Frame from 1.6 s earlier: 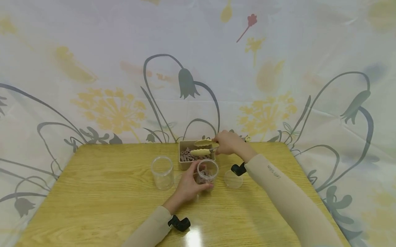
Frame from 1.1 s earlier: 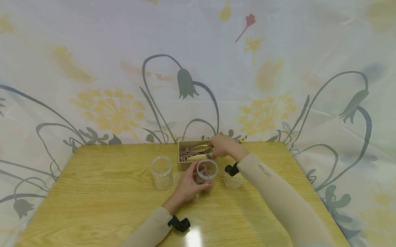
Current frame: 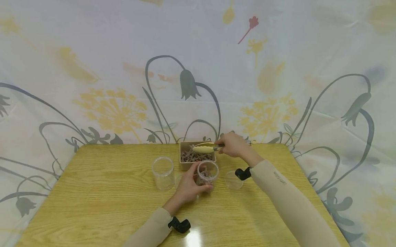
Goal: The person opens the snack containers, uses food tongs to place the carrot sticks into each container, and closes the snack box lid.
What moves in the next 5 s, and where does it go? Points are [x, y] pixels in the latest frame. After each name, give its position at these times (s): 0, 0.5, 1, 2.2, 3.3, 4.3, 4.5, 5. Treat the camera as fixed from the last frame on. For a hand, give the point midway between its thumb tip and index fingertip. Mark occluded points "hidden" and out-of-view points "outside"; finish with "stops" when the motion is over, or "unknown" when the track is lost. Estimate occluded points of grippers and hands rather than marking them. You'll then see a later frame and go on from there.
yellow-tipped food tongs: [217, 147] [220, 143] [223, 141] [239, 159] [238, 158] [222, 151] [220, 150] [215, 150]
bunch of brownish snack sticks: [193, 148] [193, 142] [194, 138] [204, 161] hidden hidden hidden hidden
right hand: [217, 149] [218, 145] [222, 142] [237, 161] [236, 159] [220, 153] [219, 152] [216, 151]

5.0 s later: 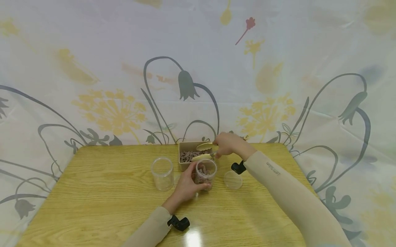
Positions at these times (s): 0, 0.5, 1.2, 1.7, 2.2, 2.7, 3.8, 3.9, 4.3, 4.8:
yellow-tipped food tongs: [214, 150] [210, 152] [213, 151] [206, 151] [209, 151] [216, 147] [236, 145] [238, 149] [242, 159] [238, 163]
bunch of brownish snack sticks: hidden hidden hidden hidden [188, 151] [192, 148] [202, 144] [203, 147] [204, 162] [203, 166]
right hand: [215, 151] [215, 155] [214, 152] [207, 152] [210, 152] [215, 149] [234, 147] [236, 150] [239, 161] [234, 165]

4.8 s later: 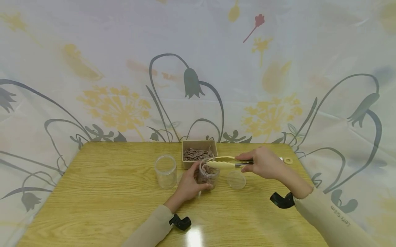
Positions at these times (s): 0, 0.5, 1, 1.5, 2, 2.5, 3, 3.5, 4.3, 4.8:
yellow-tipped food tongs: [242, 163] [241, 163] [243, 164] [242, 159] [242, 153] [241, 154] [239, 155] [234, 150] [223, 147] [215, 148]
bunch of brownish snack sticks: [207, 165] [206, 166] [207, 168] [211, 170] [213, 171] [213, 171] [213, 171] [213, 171] hidden hidden
left hand: [210, 172] [211, 173] [211, 173] [215, 173] [207, 173] [189, 188] [155, 180] [166, 167] [175, 167] [176, 167]
right hand: [239, 165] [239, 164] [240, 165] [240, 160] [239, 153] [239, 153] [238, 153] [232, 151] [223, 148] [216, 148]

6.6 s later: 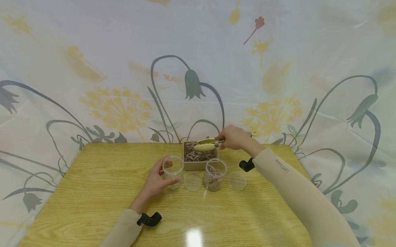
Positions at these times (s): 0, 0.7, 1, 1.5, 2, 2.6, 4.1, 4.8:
yellow-tipped food tongs: [218, 143] [218, 143] [219, 141] [221, 136] [221, 138] [215, 134] [201, 154] [189, 153]
bunch of brownish snack sticks: [192, 147] [193, 148] [192, 146] [195, 138] [194, 138] [181, 133] [173, 163] [172, 165]
right hand: [218, 145] [220, 144] [219, 141] [221, 137] [222, 138] [215, 135] [203, 155] [196, 151]

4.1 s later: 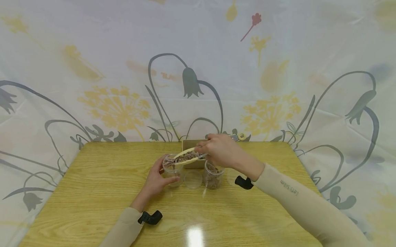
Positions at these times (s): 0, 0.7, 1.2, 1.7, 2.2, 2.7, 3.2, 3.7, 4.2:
yellow-tipped food tongs: [199, 152] [188, 152] [181, 150] [179, 154] [182, 152] [193, 146] [212, 139] [217, 146] [215, 148]
bunch of brownish snack sticks: [172, 161] [171, 163] [171, 164] [172, 167] [176, 177] stops
right hand: [202, 153] [194, 149] [188, 153] [184, 156] [186, 151] [196, 145] [213, 140] [220, 146] [220, 146]

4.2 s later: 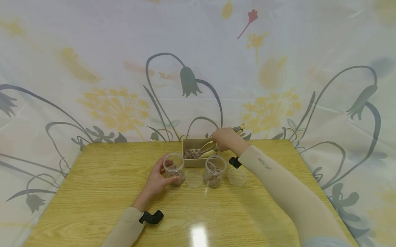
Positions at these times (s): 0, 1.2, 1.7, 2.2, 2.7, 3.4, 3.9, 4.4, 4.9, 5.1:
yellow-tipped food tongs: [215, 147] [218, 145] [219, 140] [219, 136] [207, 145] [201, 153] [202, 153] [207, 147] [214, 144] [214, 143]
bunch of brownish snack sticks: hidden [196, 150] [194, 143] [191, 137] [174, 150] [169, 161] hidden hidden hidden hidden
right hand: [220, 145] [219, 146] [220, 142] [218, 138] [207, 148] [202, 154] [202, 155] [206, 148] [213, 145] [213, 144]

